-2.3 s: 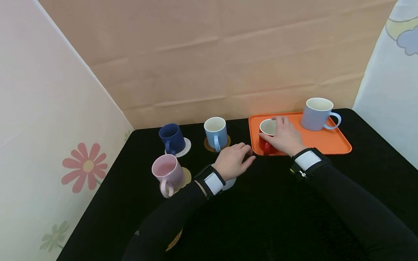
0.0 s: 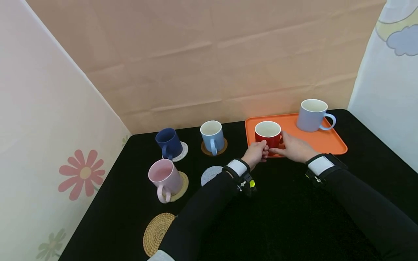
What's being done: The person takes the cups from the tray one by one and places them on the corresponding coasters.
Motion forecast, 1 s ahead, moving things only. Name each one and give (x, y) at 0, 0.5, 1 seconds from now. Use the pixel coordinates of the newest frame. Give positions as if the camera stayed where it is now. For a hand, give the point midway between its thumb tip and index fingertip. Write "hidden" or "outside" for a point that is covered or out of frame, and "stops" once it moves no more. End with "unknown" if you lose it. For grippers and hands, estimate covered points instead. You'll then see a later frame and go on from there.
red mug: (268, 136) (262, 134) (249, 140)
left hand: (272, 147) (264, 145) (250, 152)
right hand: (278, 142) (273, 138) (259, 144)

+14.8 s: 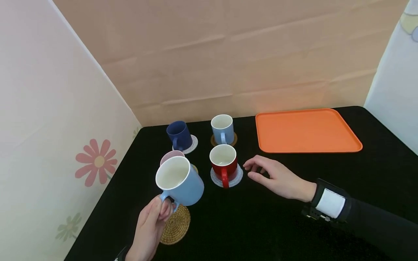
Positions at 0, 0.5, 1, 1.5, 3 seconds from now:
large light blue mug: (180, 181) (167, 197) (160, 206) (162, 210) (163, 212)
left hand: (163, 208) (153, 227) (148, 235) (153, 238) (157, 242)
right hand: (251, 172) (253, 178) (254, 182) (256, 182) (261, 180)

